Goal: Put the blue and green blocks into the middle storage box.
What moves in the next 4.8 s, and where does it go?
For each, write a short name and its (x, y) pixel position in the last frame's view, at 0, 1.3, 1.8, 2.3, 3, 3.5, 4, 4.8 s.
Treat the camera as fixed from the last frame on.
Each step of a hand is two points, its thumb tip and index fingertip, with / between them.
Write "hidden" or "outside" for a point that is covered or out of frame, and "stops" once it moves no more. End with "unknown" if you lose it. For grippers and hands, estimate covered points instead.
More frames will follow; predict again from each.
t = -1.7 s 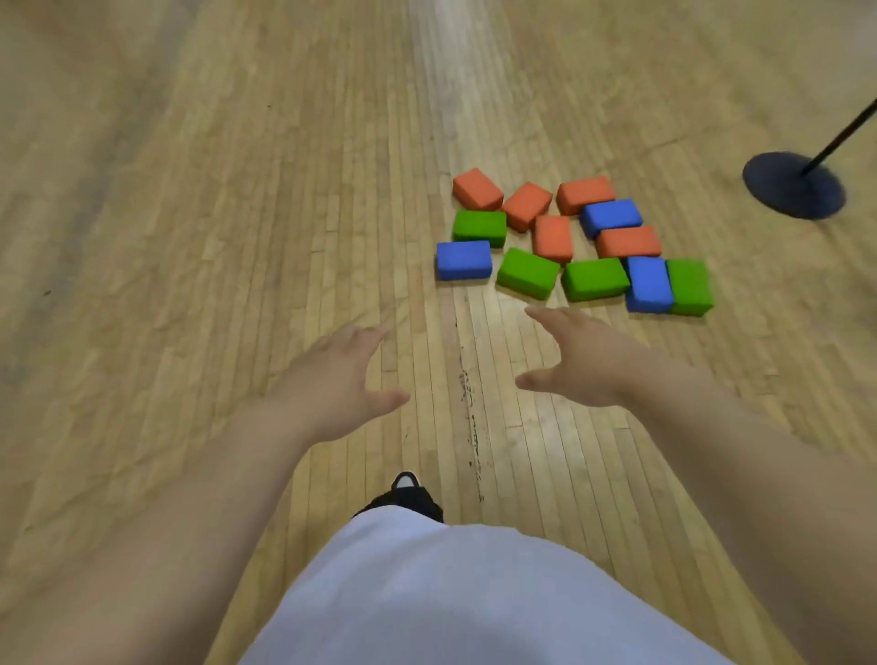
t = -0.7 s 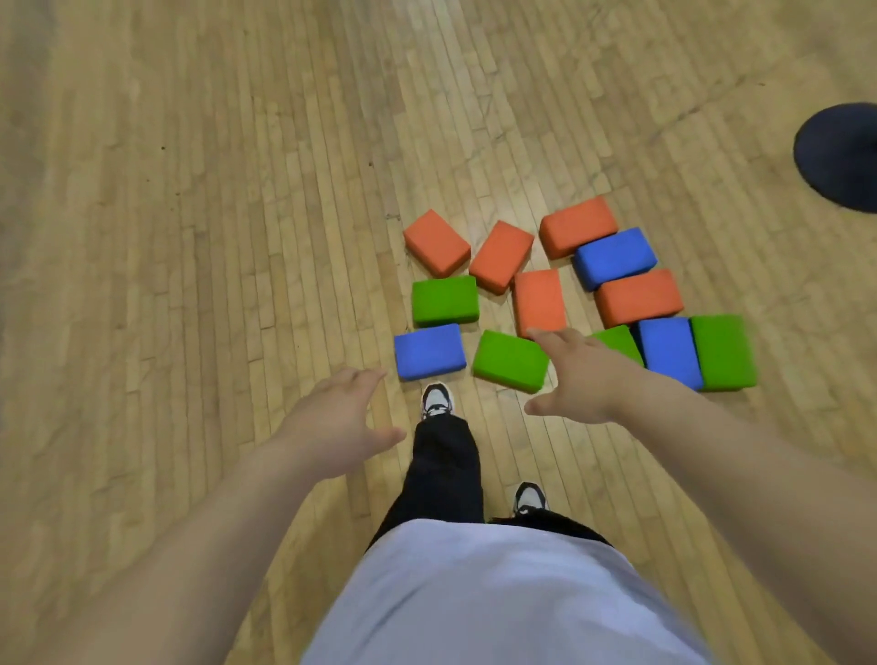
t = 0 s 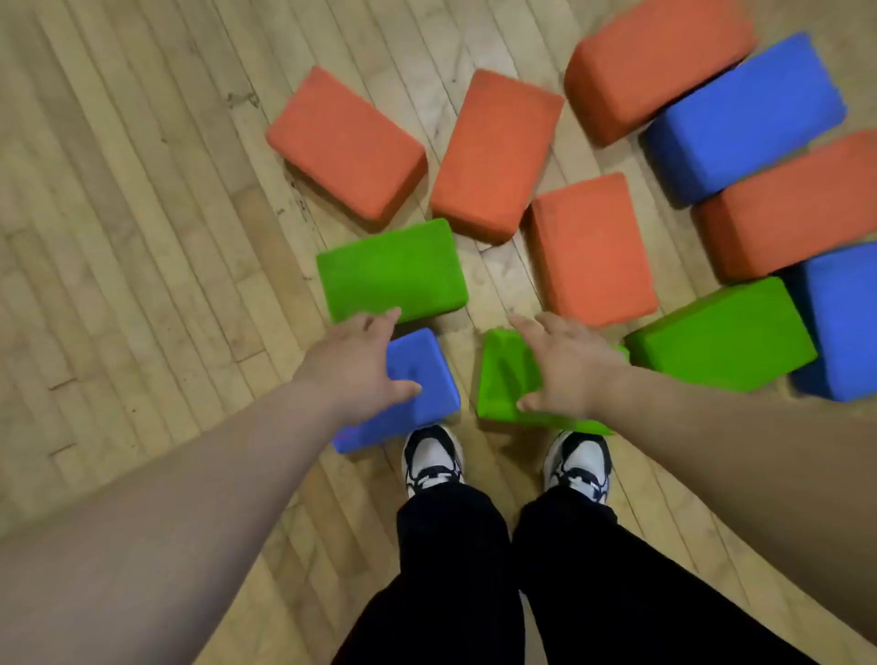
blue foam block: (400, 391) outside hidden hidden hidden hidden hidden hidden
green foam block: (541, 383) outside hidden hidden hidden hidden hidden hidden

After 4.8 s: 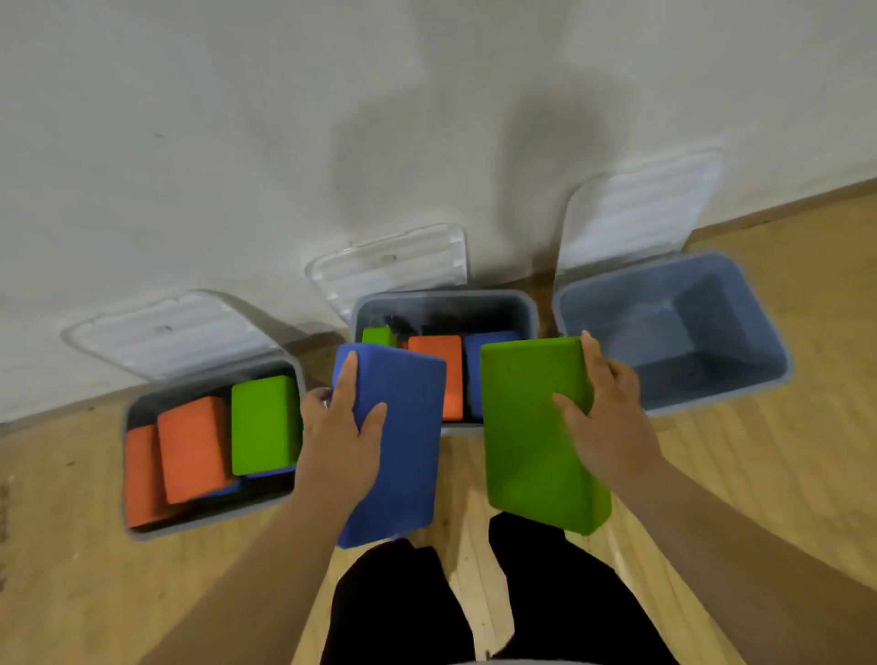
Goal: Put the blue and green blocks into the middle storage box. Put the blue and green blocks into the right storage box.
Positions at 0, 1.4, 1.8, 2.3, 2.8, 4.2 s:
blue foam block: (391, 441) (408, 356) stops
green foam block: (541, 432) (471, 349) stops
left hand: (377, 400)/(343, 350) (413, 360)/(399, 314) (441, 497)/(471, 415) outside unknown
right hand: (561, 391)/(592, 330) (467, 380)/(506, 349) (512, 605)/(598, 590) outside unknown

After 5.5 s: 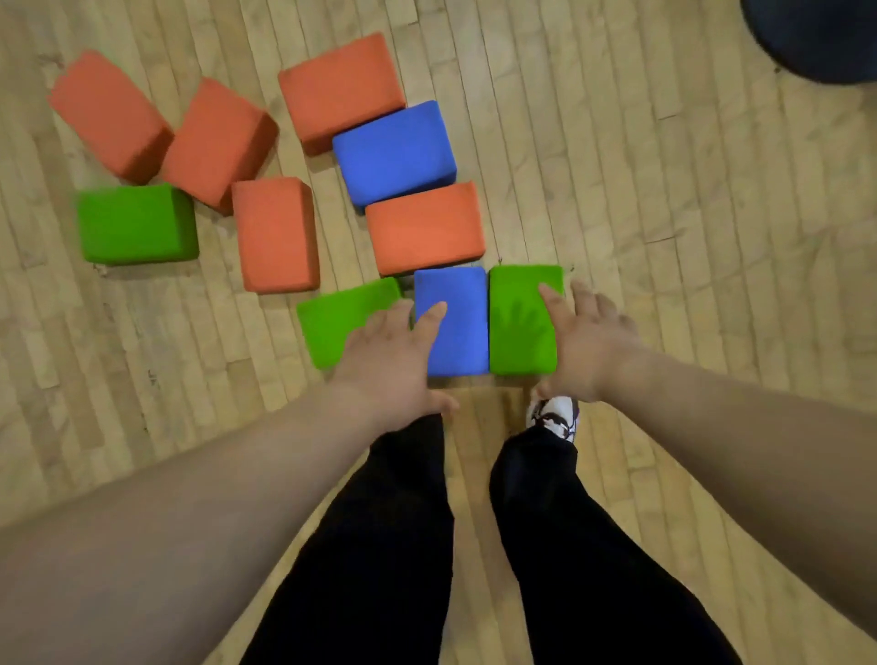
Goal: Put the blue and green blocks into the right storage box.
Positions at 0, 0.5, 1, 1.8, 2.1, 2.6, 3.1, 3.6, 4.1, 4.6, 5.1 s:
blue foam block: (452, 321) (457, 323) (452, 356) (654, 463) (690, 596) outside hidden hidden outside outside outside
green foam block: (525, 319) (528, 323) (519, 347) (701, 516) outside outside outside outside outside outside outside
left hand: (463, 404)/(440, 298) (460, 336)/(463, 267) (454, 354)/(459, 308) (714, 516)/(771, 461) outside unknown
right hand: (528, 394)/(545, 274) (518, 335)/(523, 263) (522, 354)/(522, 301) (742, 562)/(829, 551) outside outside unknown

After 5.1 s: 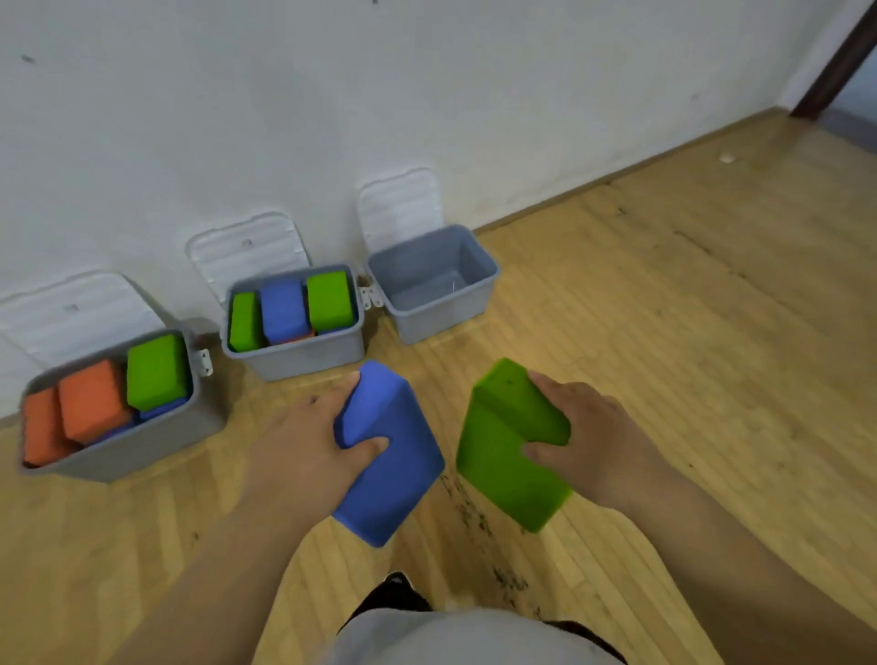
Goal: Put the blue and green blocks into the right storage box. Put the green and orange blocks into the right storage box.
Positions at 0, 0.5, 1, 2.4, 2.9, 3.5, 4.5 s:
blue foam block: (388, 452) (422, 294) (412, 240) (410, 319) (413, 333) (413, 333) hidden
green foam block: (513, 444) (509, 336) (487, 263) (444, 343) (443, 353) (443, 353) hidden
left hand: (385, 430)/(353, 363) (434, 242)/(413, 207) (418, 174)/(390, 157) (418, 284)/(401, 265) (421, 295)/(405, 283) (387, 69)/(370, 52) (598, 6)/outside
right hand: (523, 436)/(538, 362) (521, 263)/(537, 229) (496, 168)/(495, 158) (445, 307)/(439, 291) (441, 301)/(437, 289) (411, 59)/(413, 38) (634, 6)/outside

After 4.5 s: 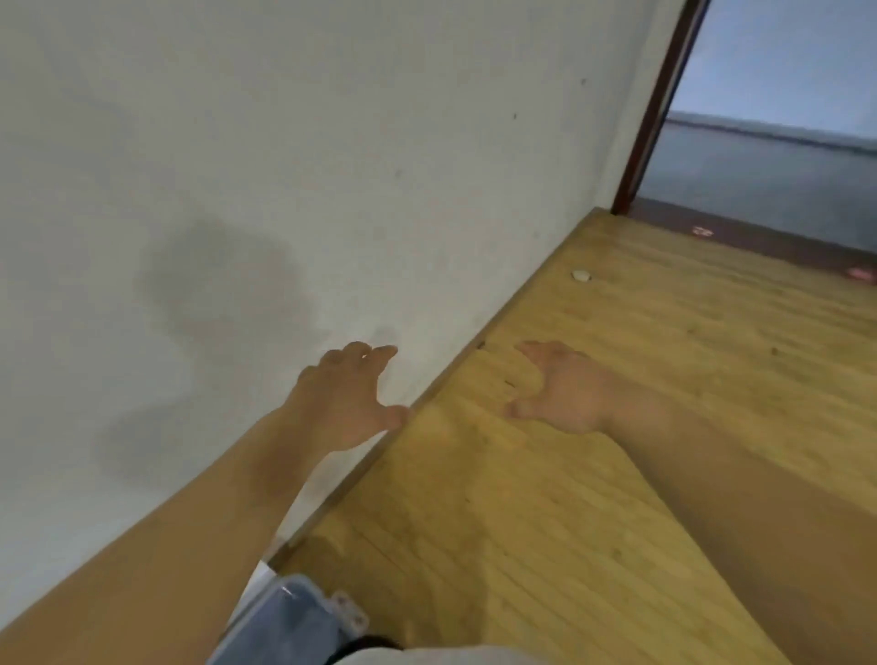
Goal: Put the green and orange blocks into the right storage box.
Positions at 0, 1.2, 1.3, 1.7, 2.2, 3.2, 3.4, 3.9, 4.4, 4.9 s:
left hand: (414, 409)/(393, 343) outside outside unknown
right hand: (493, 408)/(514, 338) outside outside unknown

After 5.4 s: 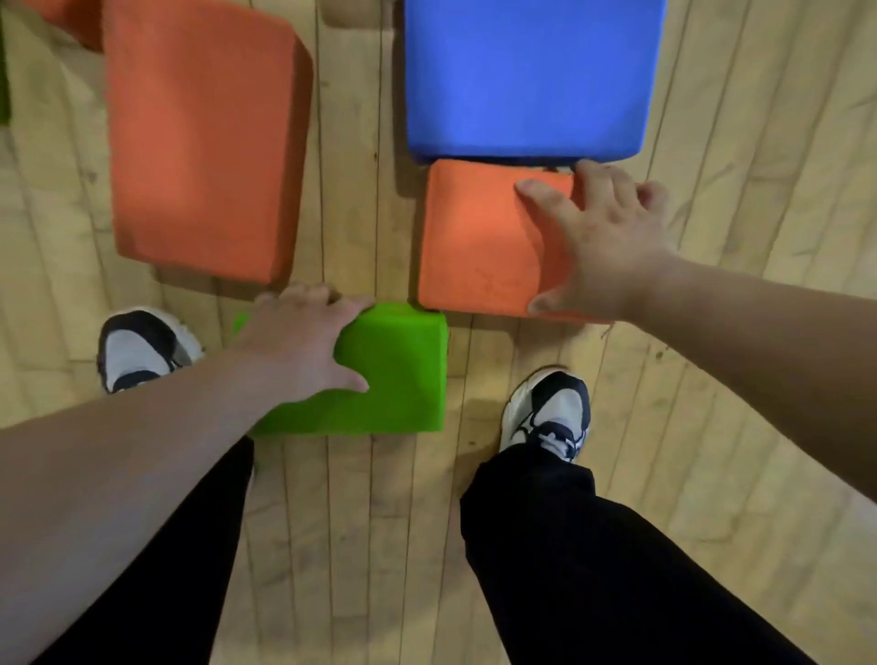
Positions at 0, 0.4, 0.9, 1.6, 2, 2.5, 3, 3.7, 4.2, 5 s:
green foam block: (345, 370) (344, 421) outside hidden hidden hidden hidden hidden hidden outside
orange foam block: (518, 241) (511, 265) (365, 447) hidden hidden hidden hidden hidden hidden outside
left hand: (373, 386)/(368, 294) (366, 410)/(375, 328) outside unknown
right hand: (528, 312)/(529, 176) (537, 300)/(520, 187) (357, 477)/(365, 321) unknown

